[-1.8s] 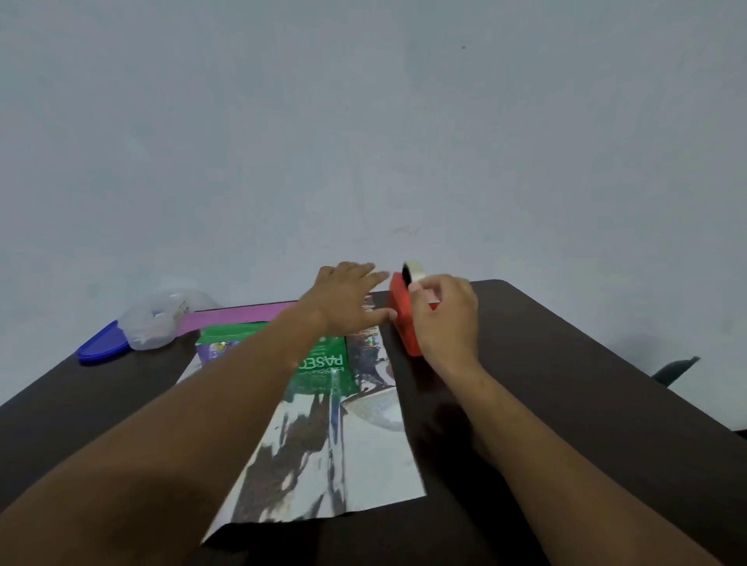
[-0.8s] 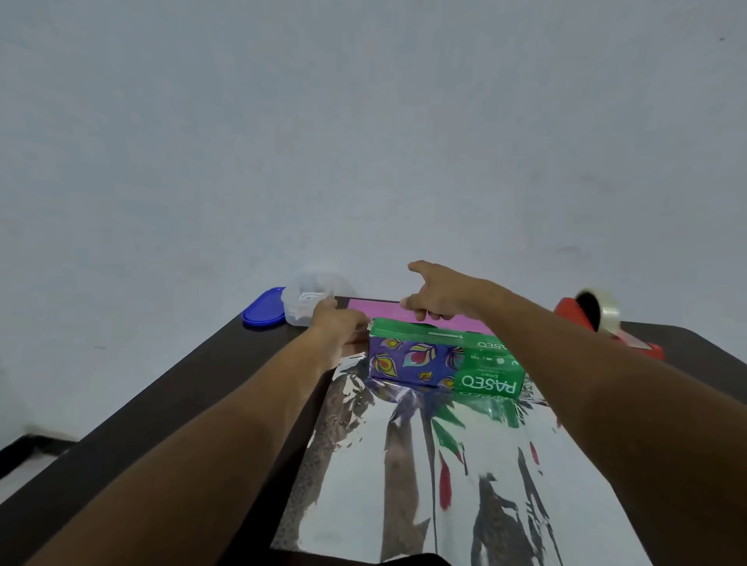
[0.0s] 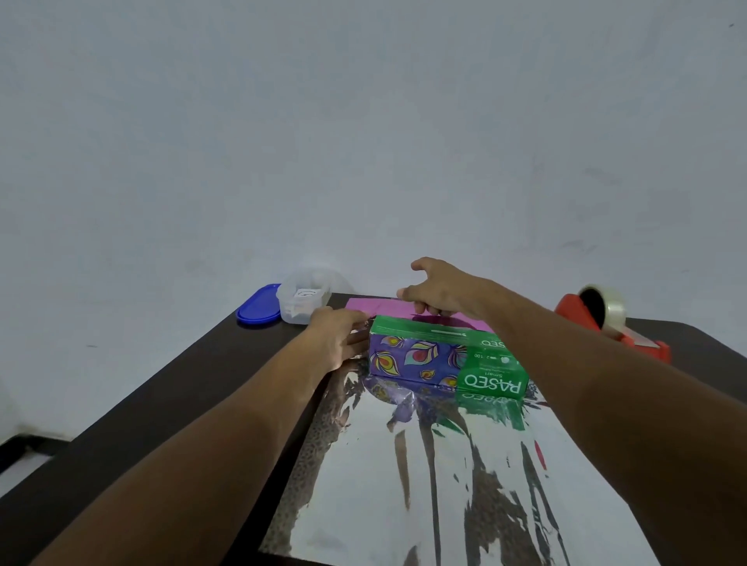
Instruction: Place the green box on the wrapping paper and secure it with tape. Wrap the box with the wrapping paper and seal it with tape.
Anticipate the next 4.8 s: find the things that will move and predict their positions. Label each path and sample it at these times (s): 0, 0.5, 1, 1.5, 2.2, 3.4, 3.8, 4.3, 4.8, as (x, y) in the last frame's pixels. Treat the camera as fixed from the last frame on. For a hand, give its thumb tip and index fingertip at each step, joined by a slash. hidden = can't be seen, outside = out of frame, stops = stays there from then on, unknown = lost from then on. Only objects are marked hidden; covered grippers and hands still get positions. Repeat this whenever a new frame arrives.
green Paseo tissue box: (446, 358) (441, 356) (442, 356) (436, 356) (443, 356) (371, 368) (394, 385) (440, 413) (440, 410)
purple and silver foil wrapping paper: (444, 438) (437, 436) (438, 437) (426, 436) (425, 431) (423, 397) (419, 399) (426, 452) (429, 454)
piece of clear tape: (407, 282) (398, 310) (404, 315) hidden hidden hidden hidden hidden hidden
left hand: (369, 321)/(354, 315) (367, 321)/(336, 306) (366, 320)/(338, 304) (361, 293)/(327, 285) (429, 294)/(432, 282) (418, 336)/(374, 279) (421, 332)/(410, 306) (455, 364)/(420, 373) (408, 363)/(399, 344)
right hand: (398, 294)/(416, 263) (397, 308)/(407, 284) (400, 311)/(438, 312) (425, 299)/(443, 300) (451, 325)/(471, 344) (459, 370)/(465, 366) (473, 379)/(492, 388) (477, 357)/(481, 353) (487, 366)/(474, 352)

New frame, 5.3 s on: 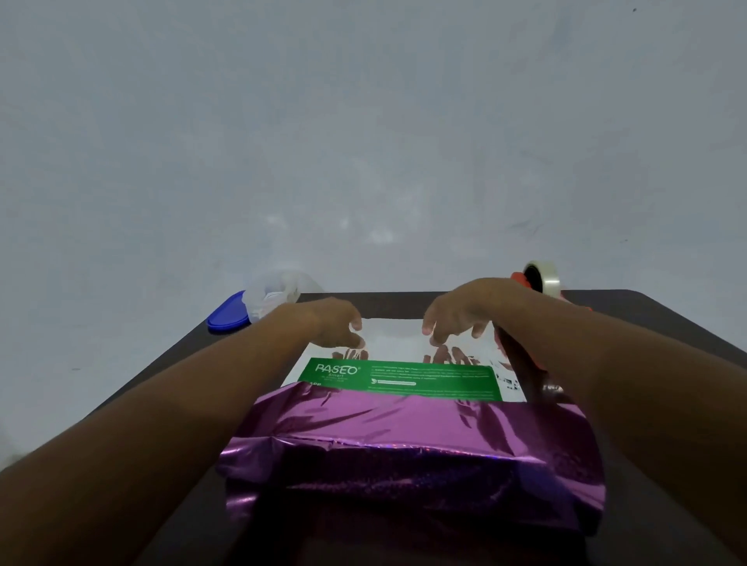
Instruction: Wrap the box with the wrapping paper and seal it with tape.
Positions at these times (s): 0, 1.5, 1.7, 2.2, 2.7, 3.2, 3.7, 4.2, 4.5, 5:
green Paseo tissue box: (402, 379) (377, 313) stops
purple and silver foil wrapping paper: (409, 422) (415, 345) (416, 349) stops
left hand: (363, 341)/(359, 324) (320, 287)/(315, 287) (328, 326)/(321, 324) (362, 365)/(370, 319) (367, 364)/(374, 359) (359, 383)/(372, 369) (330, 388)/(337, 371) (329, 387)/(329, 377) (327, 375)/(327, 375) (387, 341)/(379, 308)
right hand: (434, 341)/(427, 329) (477, 274)/(471, 277) (496, 315)/(490, 318) (478, 360)/(477, 340) (489, 364)/(485, 363) (491, 385)/(482, 371) (523, 392)/(507, 362) (521, 384)/(516, 380) (520, 386)/(514, 384) (518, 396)/(507, 389)

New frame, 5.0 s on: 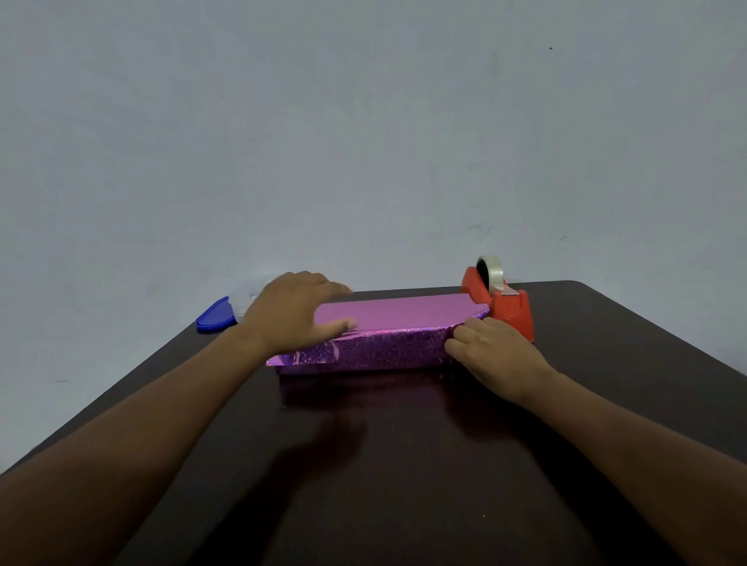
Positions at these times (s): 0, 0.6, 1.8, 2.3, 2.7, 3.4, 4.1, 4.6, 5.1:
purple and silver foil wrapping paper: (381, 333) (384, 333) (379, 326) (376, 327) (369, 324) (384, 305) (376, 313) (370, 316) (382, 325)
left hand: (352, 320)/(346, 296) (365, 350)/(373, 311) (362, 349)/(367, 310) (351, 312)/(352, 313) (355, 297)/(354, 302) (374, 235)/(372, 238) (371, 235)/(361, 241) (361, 234)/(361, 236) (365, 295)/(361, 299)
right hand: (465, 365)/(455, 358) (410, 337)/(419, 317) (487, 278)/(514, 283) (407, 338)/(388, 303) (384, 317)/(389, 313) (347, 296)/(375, 296) (345, 295)/(372, 312) (349, 293)/(368, 308) (424, 292)/(412, 258)

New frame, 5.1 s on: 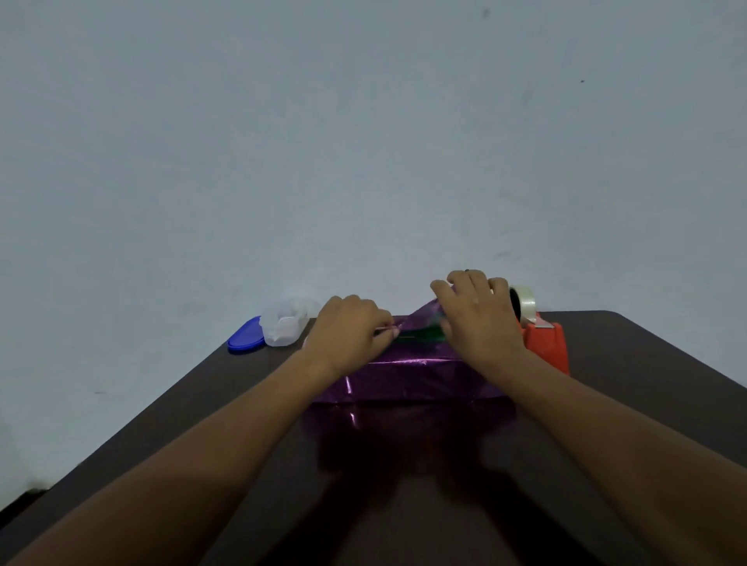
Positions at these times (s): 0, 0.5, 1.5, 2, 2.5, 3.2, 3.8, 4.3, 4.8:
purple and silver foil wrapping paper: (414, 356) (418, 370) (410, 376) (412, 374) (414, 373) (413, 368) (417, 365) (419, 369) (426, 371)
left hand: (398, 326)/(393, 329) (375, 371)/(382, 359) (351, 393)/(360, 382) (408, 385)/(409, 323) (389, 391)/(384, 325) (389, 390)/(385, 329) (388, 392)/(383, 329) (394, 392)/(384, 330) (396, 393)/(385, 331)
right hand: (456, 323)/(445, 290) (492, 333)/(490, 349) (475, 395)/(466, 387) (469, 397)/(461, 389) (423, 377)/(459, 361) (517, 316)/(555, 319) (532, 321)/(540, 335) (533, 310)/(538, 315) (550, 342)/(543, 356)

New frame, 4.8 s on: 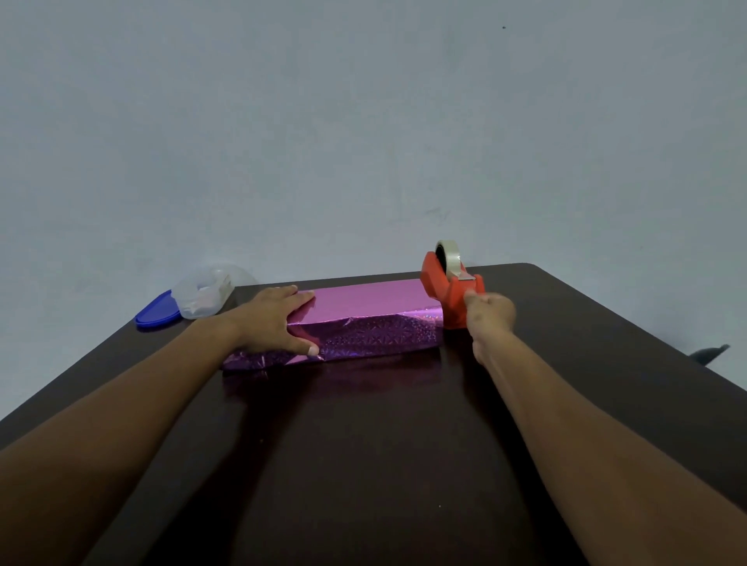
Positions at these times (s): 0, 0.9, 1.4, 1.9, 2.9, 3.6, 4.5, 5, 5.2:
purple and silver foil wrapping paper: (338, 322) (307, 325) (302, 325) (299, 324) (354, 291) (354, 291) (354, 291) (334, 322) (323, 325)
piece of clear tape: (468, 287) (327, 327) (328, 324) (332, 341) hidden hidden hidden hidden hidden
piece of clear tape: hidden hidden hidden hidden hidden hidden (463, 274) (365, 327) (359, 328)
left hand: (320, 351)/(312, 291) (316, 351)/(309, 288) (316, 350)/(308, 287) (315, 350)/(308, 288) (420, 284)/(405, 242) (469, 308)/(458, 244) (445, 264)/(448, 256) (346, 291)/(358, 285) (347, 286)/(358, 295)
right hand: (471, 291)/(465, 304) (333, 351)/(319, 283) (331, 338)/(329, 278) (330, 335)/(348, 298) (467, 255)/(476, 261) (461, 252)/(462, 253) (461, 274)/(464, 279) (374, 347)/(351, 291) (364, 347)/(348, 286)

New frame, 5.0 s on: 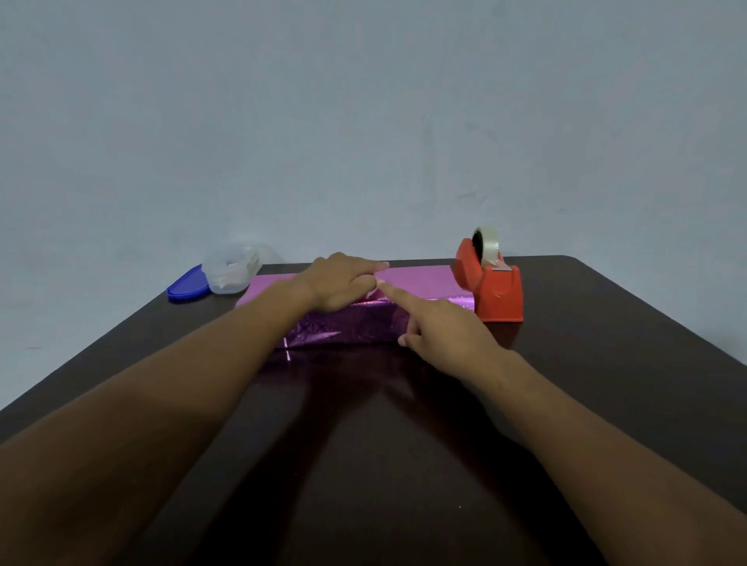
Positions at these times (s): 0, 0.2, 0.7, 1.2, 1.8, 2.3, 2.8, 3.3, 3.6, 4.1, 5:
purple and silver foil wrapping paper: (360, 307) (347, 309) (339, 308) (344, 306) (369, 281) (369, 281) (369, 281) (369, 281) (369, 281) (315, 305) (313, 301)
piece of clear tape: (390, 313) (384, 313) (390, 315) (411, 329) hidden hidden hidden hidden hidden hidden hidden
piece of clear tape: hidden hidden hidden hidden hidden hidden (505, 277) (505, 290) (470, 261) (322, 320) (312, 315)
left hand: (373, 275)/(385, 269) (374, 270)/(385, 279) (374, 275)/(384, 278) (375, 273)/(385, 275) (507, 281)/(493, 230) (504, 297)/(496, 233) (500, 297)/(496, 264) (488, 313)/(493, 261) (440, 257)/(439, 237) (306, 328)/(320, 289) (296, 321)/(315, 286)
right hand: (399, 334)/(379, 275) (388, 333)/(375, 269) (386, 317)/(394, 266) (401, 323)/(416, 273) (488, 253)/(506, 280) (488, 260)/(489, 262) (501, 279)/(499, 294) (501, 288)/(501, 310) (473, 264)/(470, 257) (332, 344)/(306, 285) (310, 316)/(314, 256)

